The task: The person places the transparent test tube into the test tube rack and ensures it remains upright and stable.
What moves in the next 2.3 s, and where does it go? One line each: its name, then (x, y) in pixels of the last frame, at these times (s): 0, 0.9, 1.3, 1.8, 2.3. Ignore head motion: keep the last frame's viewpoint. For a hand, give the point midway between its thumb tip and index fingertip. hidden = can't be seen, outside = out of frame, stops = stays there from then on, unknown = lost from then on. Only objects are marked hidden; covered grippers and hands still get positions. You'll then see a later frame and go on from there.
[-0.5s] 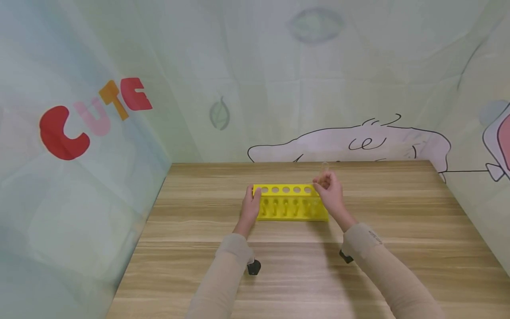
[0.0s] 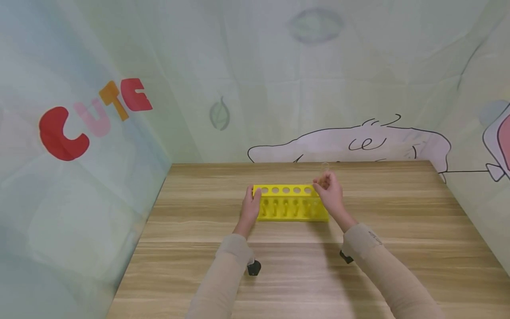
right hand: (307, 182) (306, 181) (310, 180) (315, 181) (319, 183)

